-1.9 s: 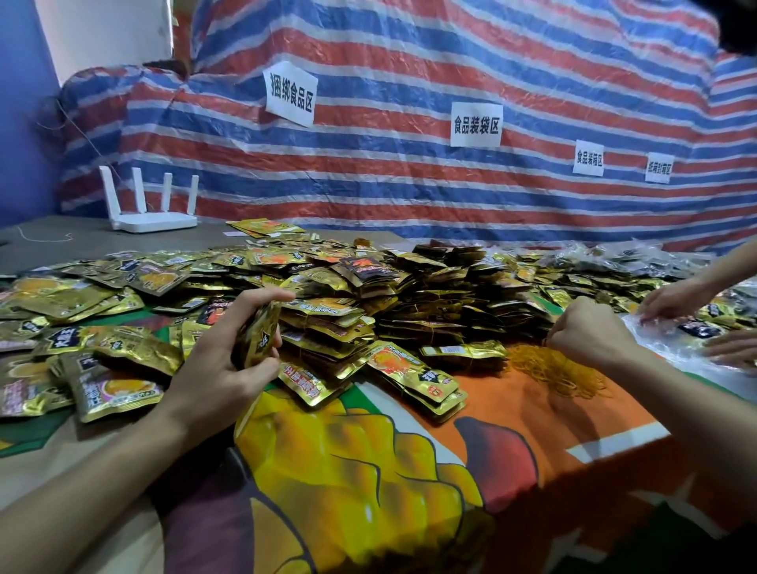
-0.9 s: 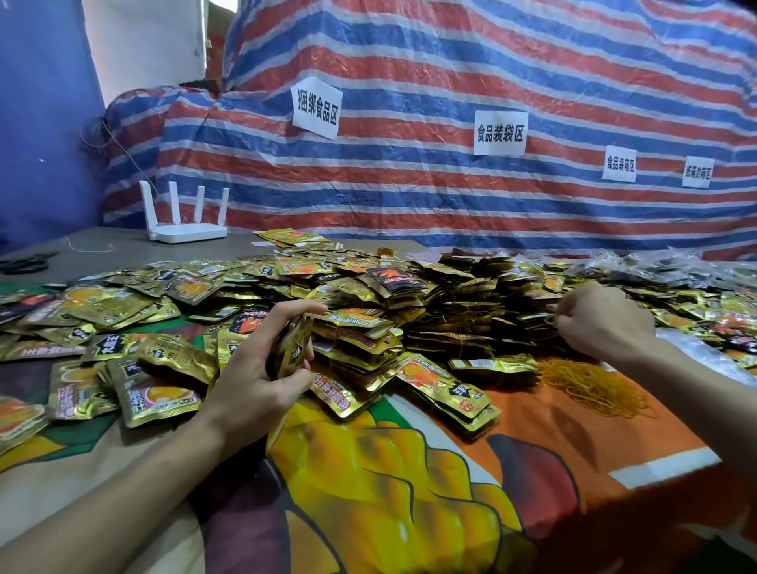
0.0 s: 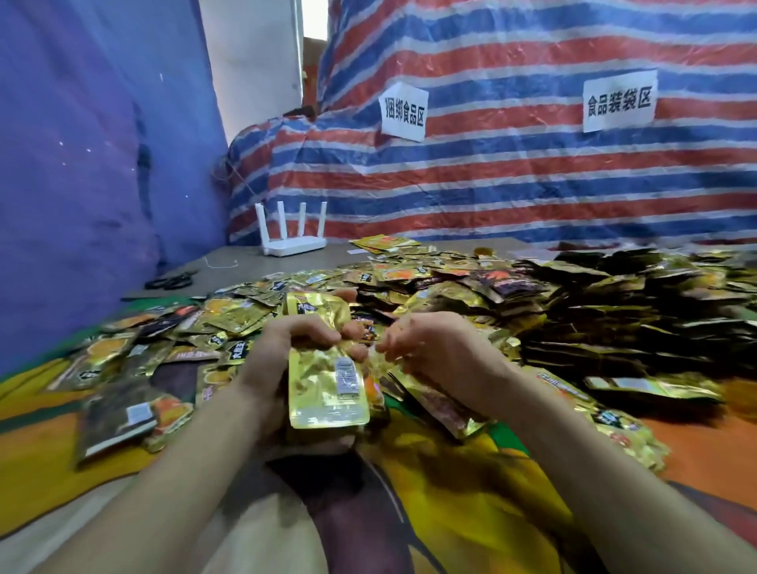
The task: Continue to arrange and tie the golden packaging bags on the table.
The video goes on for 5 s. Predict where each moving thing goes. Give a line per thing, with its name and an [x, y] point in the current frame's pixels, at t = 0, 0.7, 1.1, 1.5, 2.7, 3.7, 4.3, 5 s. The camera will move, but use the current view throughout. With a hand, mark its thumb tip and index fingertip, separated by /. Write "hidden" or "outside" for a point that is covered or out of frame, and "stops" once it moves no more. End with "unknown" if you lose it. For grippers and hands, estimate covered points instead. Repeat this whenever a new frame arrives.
stack of golden snack packets: [324, 365] [324, 380] [336, 374] [320, 345] [349, 334] [355, 339] [378, 321] [566, 366]
yellow rubber band: hidden hidden [398, 317] [360, 346] [364, 335] [363, 336] [387, 320] hidden
left hand: [341, 343]/[359, 313] [346, 350]/[385, 309] [353, 360]/[372, 340] [330, 317]/[307, 266] [337, 292]/[322, 285] [346, 291]/[358, 289] [359, 296]/[360, 281] [290, 279]/[296, 277]
right hand: [389, 337]/[387, 348] [416, 319]/[396, 297] [379, 343]/[372, 297] [332, 387]/[340, 332] [344, 380]/[344, 308] [413, 309]/[405, 331] [378, 357]/[397, 291] [539, 400]/[575, 370]

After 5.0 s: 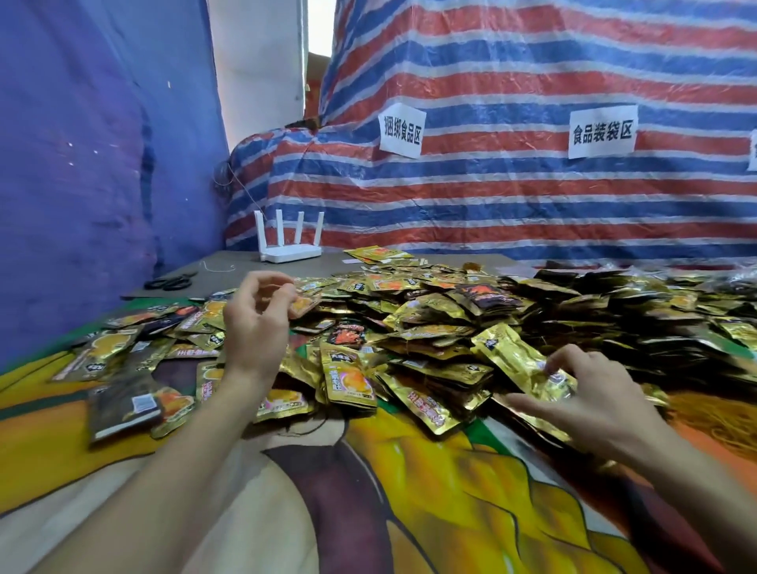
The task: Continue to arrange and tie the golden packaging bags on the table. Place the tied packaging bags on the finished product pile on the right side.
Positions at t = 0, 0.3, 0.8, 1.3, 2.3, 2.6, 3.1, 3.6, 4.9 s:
stack of golden snack packets: hidden hidden [233, 318] [258, 316] [285, 256] [326, 285] [357, 328] [360, 341] [365, 347]
left hand: [289, 285]/[294, 283] [243, 284]/[250, 286] [230, 333]/[208, 314] [263, 329]/[253, 310] [261, 258]/[266, 247] [311, 275]/[313, 266] [351, 346]/[353, 322] [375, 377]/[354, 334] [403, 363]/[396, 310]
right hand: [504, 399]/[539, 376] [494, 351]/[531, 326] [318, 318]/[332, 295] [304, 357]/[307, 325] [325, 327]/[354, 298] [336, 292]/[351, 280] [353, 330]/[350, 311] [387, 300]/[352, 317] [387, 336]/[379, 320]

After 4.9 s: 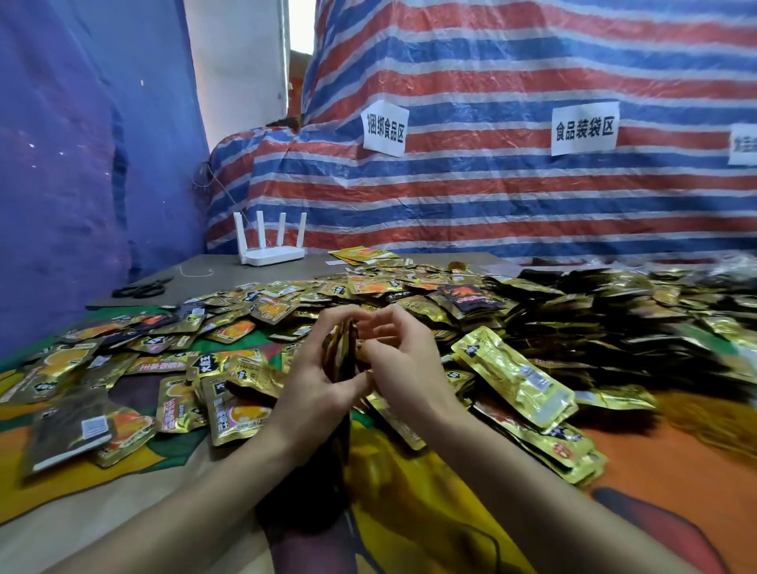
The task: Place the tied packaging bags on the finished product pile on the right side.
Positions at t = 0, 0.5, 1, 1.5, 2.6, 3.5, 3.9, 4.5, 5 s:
stack of golden snack packets: [342, 359] [377, 382] [379, 379] [371, 378] [321, 381] [292, 378] [310, 385] [297, 361] [310, 355]
yellow rubber band: hidden hidden hidden hidden hidden [357, 339] [400, 318] [322, 361] [315, 368]
left hand: [382, 375]/[374, 318] [423, 397]/[413, 335] [422, 403]/[416, 338] [407, 399]/[411, 332] [341, 358]/[354, 321] [313, 348]/[344, 313] [333, 358]/[358, 317] [299, 296]/[268, 301] [281, 286]/[290, 299]
right hand: [366, 345]/[357, 329] [659, 374]/[655, 362] [755, 410]/[749, 412] [717, 363]/[720, 367] [347, 348]/[347, 353] [383, 337]/[377, 345] [387, 321]/[373, 294] [296, 398]/[309, 348] [288, 405]/[312, 340]

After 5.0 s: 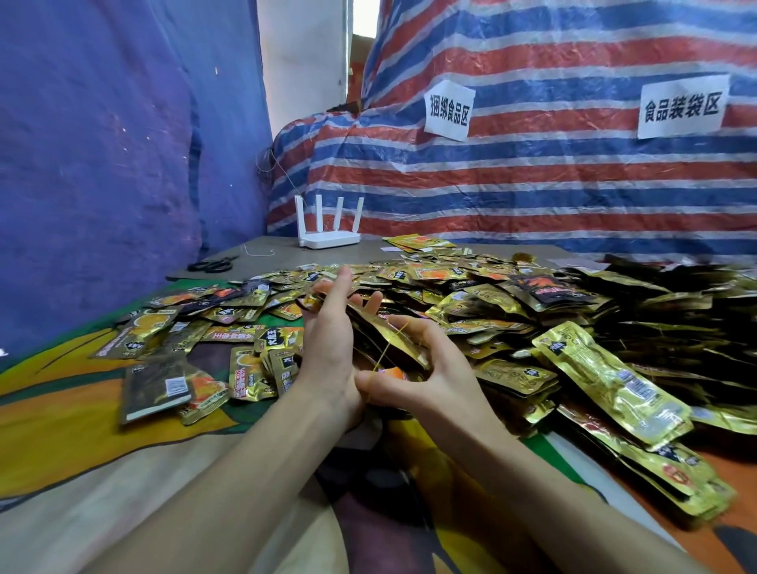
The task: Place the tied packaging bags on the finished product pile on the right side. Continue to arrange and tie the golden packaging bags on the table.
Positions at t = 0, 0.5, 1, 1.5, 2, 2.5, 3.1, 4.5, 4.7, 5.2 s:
stack of golden snack packets: [378, 336] [397, 333] [393, 343] [400, 343] [396, 362] [391, 343] [452, 274] [516, 349] stops
yellow rubber band: [386, 349] [414, 332] [414, 326] [393, 333] [383, 340] [394, 346] hidden hidden hidden hidden
left hand: [351, 263]/[357, 277] [374, 281]/[388, 298] [377, 295]/[394, 314] [363, 294]/[398, 315] [378, 299]/[391, 320] [396, 283]/[396, 287] [396, 280]/[402, 274] [236, 341]/[205, 332] [215, 341]/[151, 349] [216, 343]/[135, 316]
right hand: [359, 385]/[381, 320] [384, 367]/[402, 317] [410, 338]/[391, 327] [445, 334]/[387, 319] [430, 345]/[388, 344] [382, 386]/[394, 312] [439, 307]/[473, 274] [366, 342]/[372, 320] [344, 344]/[350, 323] [265, 335]/[279, 309]

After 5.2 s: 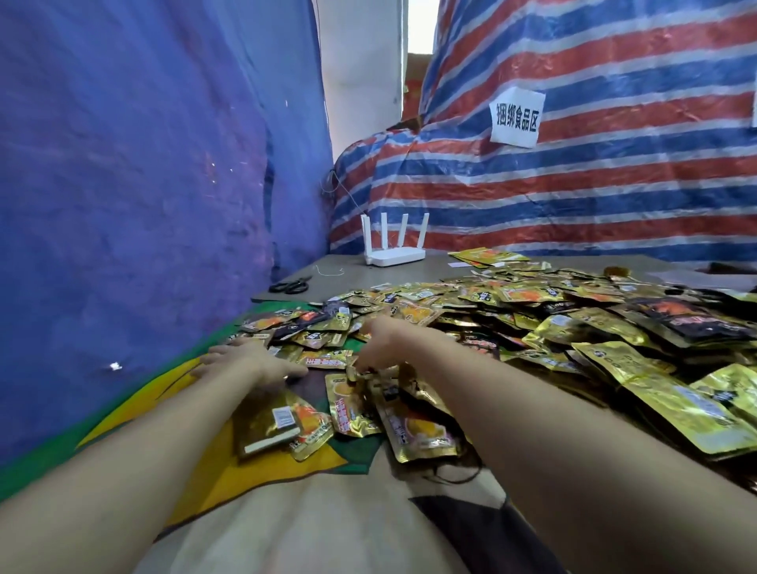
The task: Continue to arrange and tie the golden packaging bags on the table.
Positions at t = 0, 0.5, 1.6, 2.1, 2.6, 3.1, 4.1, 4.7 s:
stack of golden snack packets: [267, 414] [266, 421] [288, 443] [292, 425] [302, 420] [318, 396] [355, 383] [350, 380]
left hand: [307, 368]/[234, 340] [271, 359]/[271, 349] [299, 387]/[256, 386] [298, 382]/[250, 366] [284, 379]/[278, 387] [313, 351]/[293, 318] [379, 393]/[323, 299] [381, 373]/[364, 298]
right hand: [356, 363]/[365, 335] [359, 374]/[372, 352] [323, 397]/[339, 380] [307, 368]/[330, 369] [294, 377]/[315, 378] [336, 356]/[338, 364] [386, 322]/[328, 347] [375, 370]/[352, 349]

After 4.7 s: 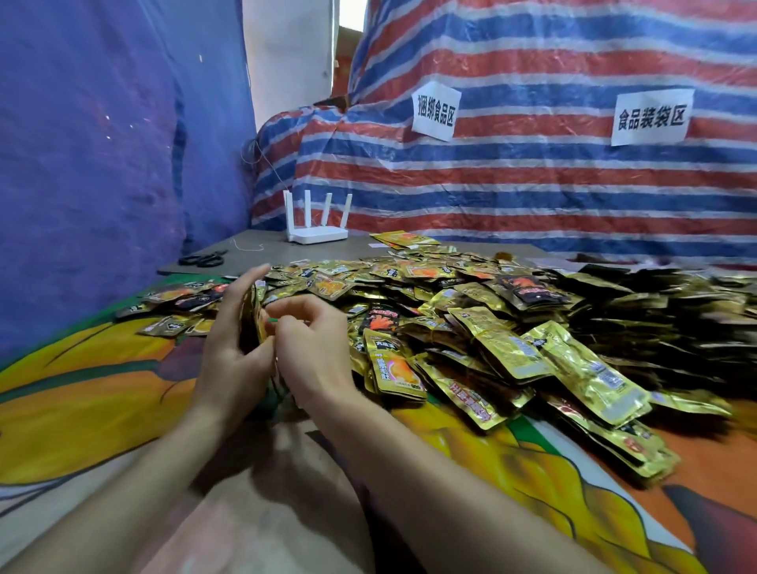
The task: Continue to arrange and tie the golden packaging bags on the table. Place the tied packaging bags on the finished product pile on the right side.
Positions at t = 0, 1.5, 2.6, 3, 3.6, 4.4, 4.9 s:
stack of golden snack packets: [257, 337] [474, 384] [451, 369] [416, 365] [404, 358] [399, 366] [384, 316]
yellow rubber band: hidden hidden [554, 320] hidden hidden [444, 327] [412, 337]
left hand: [287, 334]/[272, 266] [504, 373]/[504, 310] [472, 359]/[472, 301] [439, 346]/[444, 311] [425, 336]/[440, 288] [415, 346]/[421, 325] [387, 280]/[353, 253]
right hand: [280, 328]/[260, 311] outside [565, 313]/[573, 317] [430, 317]/[431, 321] [483, 308]/[477, 317] [437, 341]/[430, 288] [394, 372]/[402, 314]

